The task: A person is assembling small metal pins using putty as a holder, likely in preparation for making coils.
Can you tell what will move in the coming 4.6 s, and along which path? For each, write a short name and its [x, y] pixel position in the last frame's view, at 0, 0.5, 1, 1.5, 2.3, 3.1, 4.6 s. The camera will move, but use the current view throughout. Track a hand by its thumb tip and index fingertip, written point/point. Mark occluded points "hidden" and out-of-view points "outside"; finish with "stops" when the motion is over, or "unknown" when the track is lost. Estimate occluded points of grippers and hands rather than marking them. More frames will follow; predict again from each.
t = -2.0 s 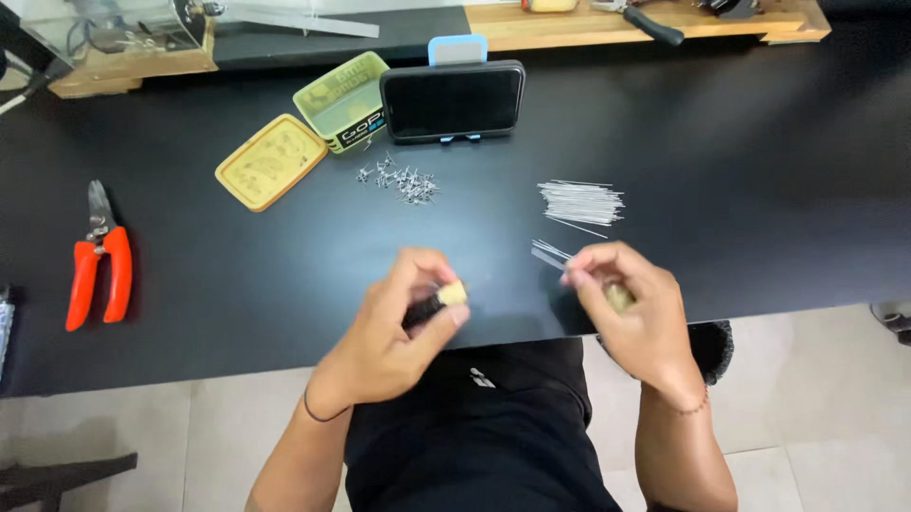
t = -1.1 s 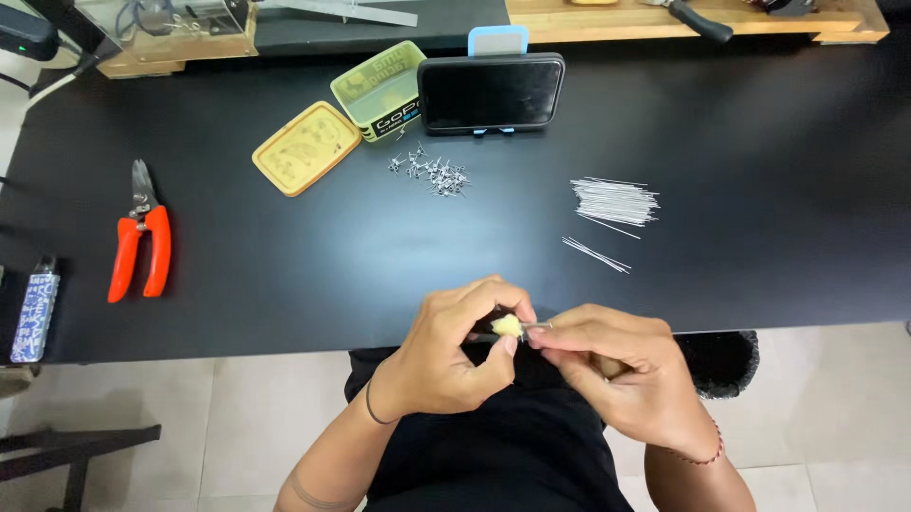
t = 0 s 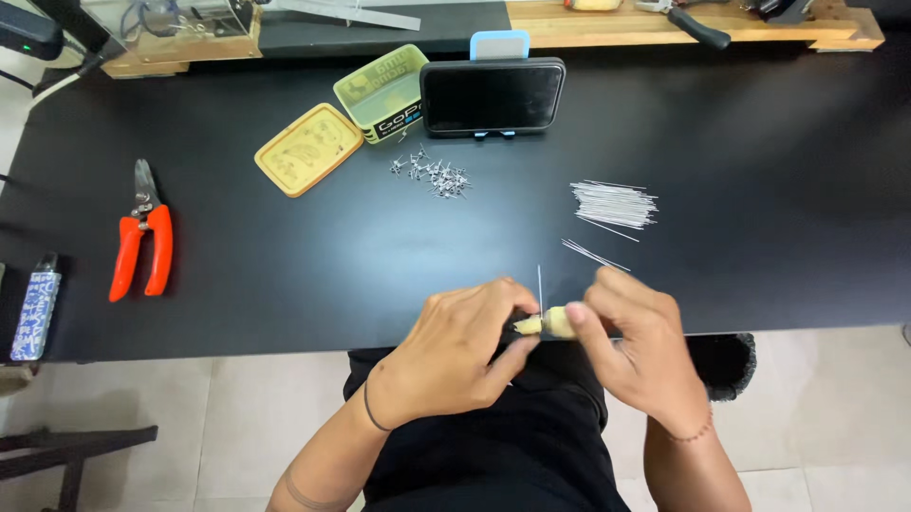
black-handled mandrel tool with yellow tip: [525, 326] [508, 306] [517, 305] [514, 300] [456, 295] [511, 358] [523, 318]
pale yellow winding tool: [562, 321] [565, 312] [559, 300] [556, 296] [642, 302] [618, 357] [557, 310]
thin silver wire: hidden hidden hidden hidden [583, 257] [534, 355] [535, 329]
left hand: [533, 337]/[525, 307] [520, 317]/[548, 303] [522, 312]/[549, 291] [520, 304]/[513, 291] [473, 294]/[459, 270] [517, 367]/[523, 354] [516, 321]/[547, 292]
right hand: [566, 311]/[580, 328] [587, 284]/[602, 336] [586, 275]/[562, 308] [558, 290]/[553, 297] [609, 279]/[603, 275] [566, 335]/[545, 349] [564, 312]/[563, 282]

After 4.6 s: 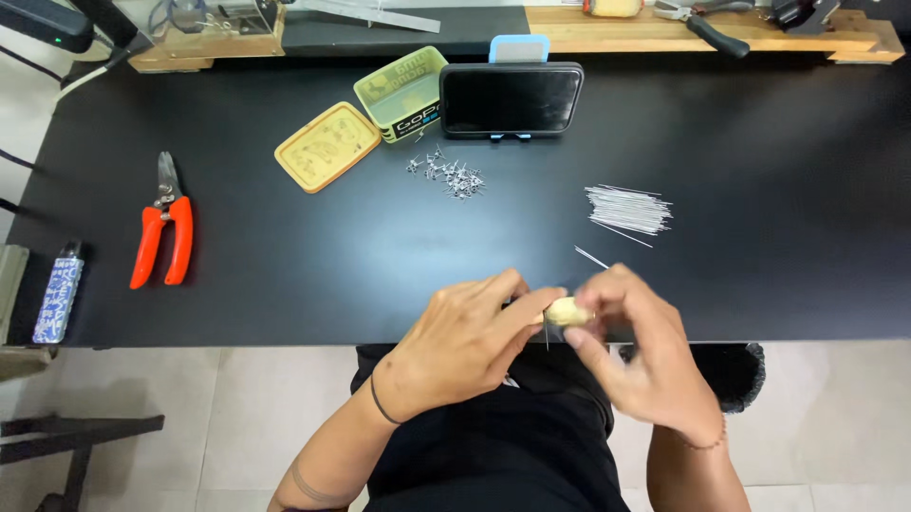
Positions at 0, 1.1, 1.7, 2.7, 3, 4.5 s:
black-handled mandrel tool with yellow tip: [535, 319] [526, 309] hidden [525, 363] [515, 328] [528, 315]
pale yellow winding tool: [569, 311] [565, 305] hidden [629, 362] [621, 368] [570, 312]
thin silver wire: [547, 330] [540, 302] hidden hidden hidden hidden
thin silver wire: hidden hidden [590, 256] [548, 364] [536, 338] [548, 335]
left hand: [528, 322]/[560, 294] [533, 310]/[522, 307] [425, 243]/[430, 198] [530, 370]/[535, 358] [530, 345]/[547, 330] [532, 323]/[535, 307]
right hand: [576, 314]/[576, 284] [581, 278]/[581, 329] [612, 264]/[604, 252] [577, 339]/[559, 354] [565, 352]/[549, 341] [567, 320]/[572, 299]

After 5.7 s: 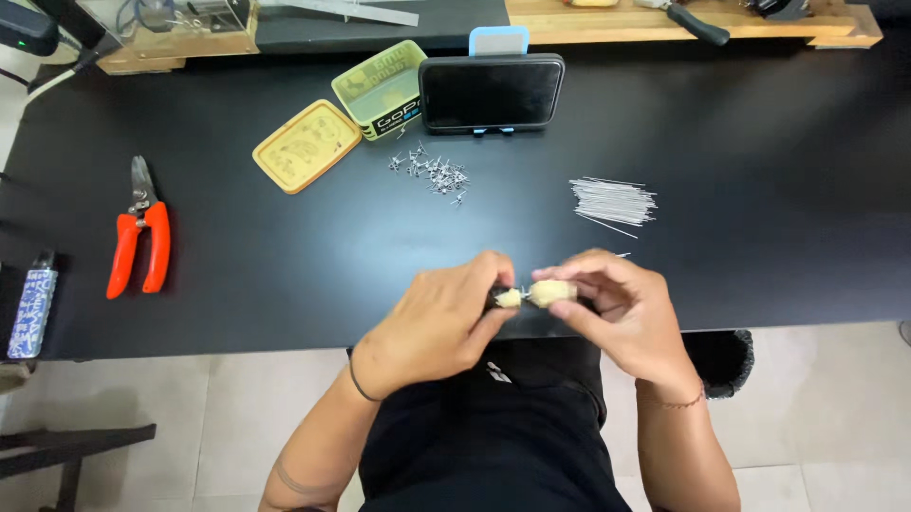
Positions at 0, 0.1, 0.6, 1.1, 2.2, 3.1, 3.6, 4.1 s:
black-handled mandrel tool with yellow tip: [505, 297] [491, 277] [460, 246] [512, 358] [505, 318] [521, 325] [519, 325] [512, 310]
pale yellow winding tool: [552, 293] [579, 278] [598, 315] [621, 359] [584, 308] [560, 323] [557, 318] [555, 311]
thin silver wire: hidden hidden [587, 267] [546, 368] [532, 319] [538, 320] [534, 288] [526, 287]
left hand: [510, 312]/[506, 285] [496, 303]/[496, 272] [458, 259]/[450, 237] [516, 364]/[522, 348] [515, 329]/[521, 313] [532, 335]/[534, 316] [519, 336]/[520, 311] [522, 323]/[539, 303]
right hand: [549, 302]/[550, 280] [572, 289]/[566, 269] [596, 276]/[600, 274] [574, 334]/[559, 343] [571, 327]/[593, 304] [583, 295]/[596, 350] [570, 298]/[567, 322] [568, 284]/[567, 329]

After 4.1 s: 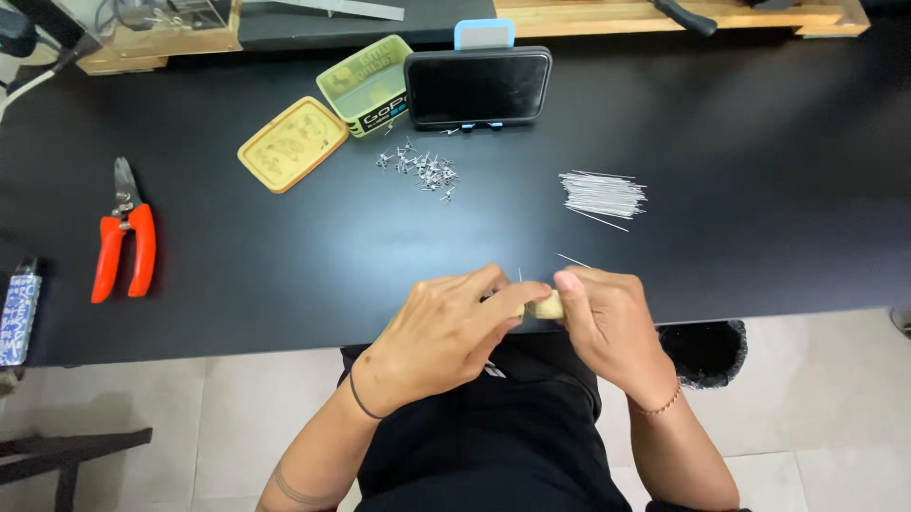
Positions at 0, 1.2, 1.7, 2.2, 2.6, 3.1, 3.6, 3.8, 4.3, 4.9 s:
black-handled mandrel tool with yellow tip: [505, 304] [476, 254] [441, 236] [429, 260] [484, 328] [499, 355] [483, 311] [489, 313] [500, 306] [495, 289]
pale yellow winding tool: [549, 304] [605, 270] [606, 288] [607, 308] [607, 326] [581, 313] [556, 301] [562, 304] [540, 301] [530, 284]
thin silver wire: hidden hidden [548, 292] [540, 302] [532, 313] [523, 354] [514, 316] [516, 317] [527, 336] [498, 255]
left hand: [516, 317]/[532, 296] [484, 280]/[487, 249] [448, 247]/[436, 231] [447, 268]/[433, 252] [492, 338]/[492, 314] [504, 360]/[509, 350] [500, 324]/[505, 305] [507, 323]/[507, 309] [509, 317]/[511, 302] [492, 287]/[492, 282]
right hand: [561, 277]/[561, 323] [600, 279]/[586, 250] [543, 330]/[567, 297] [563, 299]/[564, 305] [557, 305]/[549, 306] [550, 328]/[534, 344] [568, 336]/[536, 321] [569, 321]/[576, 295] [550, 306]/[551, 290] [540, 260]/[568, 301]

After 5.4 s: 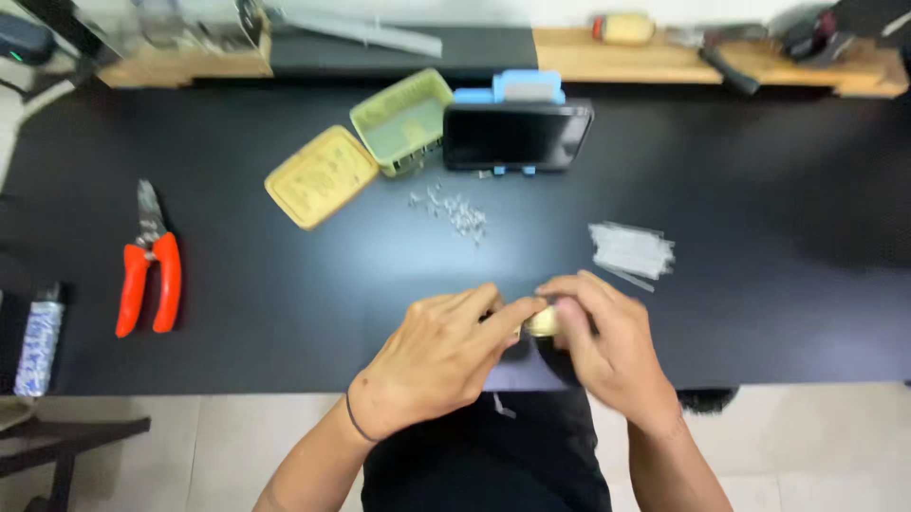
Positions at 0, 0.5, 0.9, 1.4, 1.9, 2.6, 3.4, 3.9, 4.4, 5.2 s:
black-handled mandrel tool with yellow tip: [510, 327] [508, 326] [489, 316] [464, 303] [510, 402] [501, 355] [529, 360] [528, 353] [527, 346] [453, 256]
pale yellow winding tool: [542, 321] [543, 323] [625, 324] hidden hidden [592, 336] [566, 358] [568, 347] [562, 338] hidden
thin silver wire: [583, 321] [579, 317] [576, 314] [555, 354] [531, 402] [531, 357] [543, 343] [540, 318] [539, 343] hidden
left hand: [506, 334]/[542, 309] [507, 328]/[525, 304] [464, 291]/[470, 269] [482, 306]/[472, 277] [515, 410]/[524, 393] [516, 366]/[521, 346] [532, 371]/[528, 340] [524, 350]/[549, 336] [520, 349]/[549, 327] [439, 263]/[440, 263]
right hand: [578, 304]/[565, 341] [562, 301]/[582, 340] [626, 338]/[603, 304] [556, 399]/[565, 396] [567, 368]/[544, 391] [581, 376]/[549, 359] [569, 349]/[578, 353] [590, 326]/[589, 349] [585, 324]/[557, 313] [670, 286]/[659, 279]

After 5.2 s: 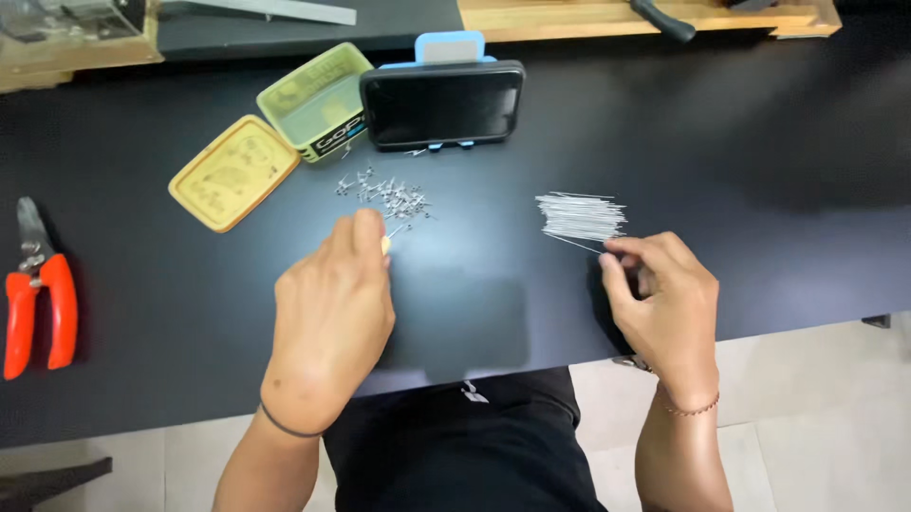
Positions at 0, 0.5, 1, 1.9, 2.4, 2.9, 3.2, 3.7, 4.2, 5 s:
black-handled mandrel tool with yellow tip: [384, 245] [415, 283] [384, 298] [461, 387] [456, 347] [469, 346] [488, 352] [482, 340] [477, 332] [386, 245]
pale yellow winding tool: hidden hidden hidden hidden [533, 334] [508, 341] [522, 347] [518, 329] [516, 323] hidden
thin silver wire: [576, 243] [572, 240] [549, 279] [488, 380] [484, 349] [482, 342] [492, 310] [485, 309] [488, 338] hidden
left hand: [371, 254]/[370, 254] [420, 296]/[408, 283] [409, 301]/[384, 277] [473, 405]/[484, 380] [468, 359]/[472, 341] [476, 356]/[481, 334] [481, 352]/[486, 341] [471, 333]/[508, 315] [478, 332]/[499, 308] [352, 273]/[367, 257]
right hand: [618, 251]/[606, 245] [573, 277]/[585, 246] [509, 382]/[509, 371] [525, 355]/[505, 381] [544, 350]/[549, 331] [530, 338]/[523, 345] [534, 324]/[573, 356] [544, 309]/[514, 326] [516, 338]/[528, 306] [600, 240]/[592, 224]

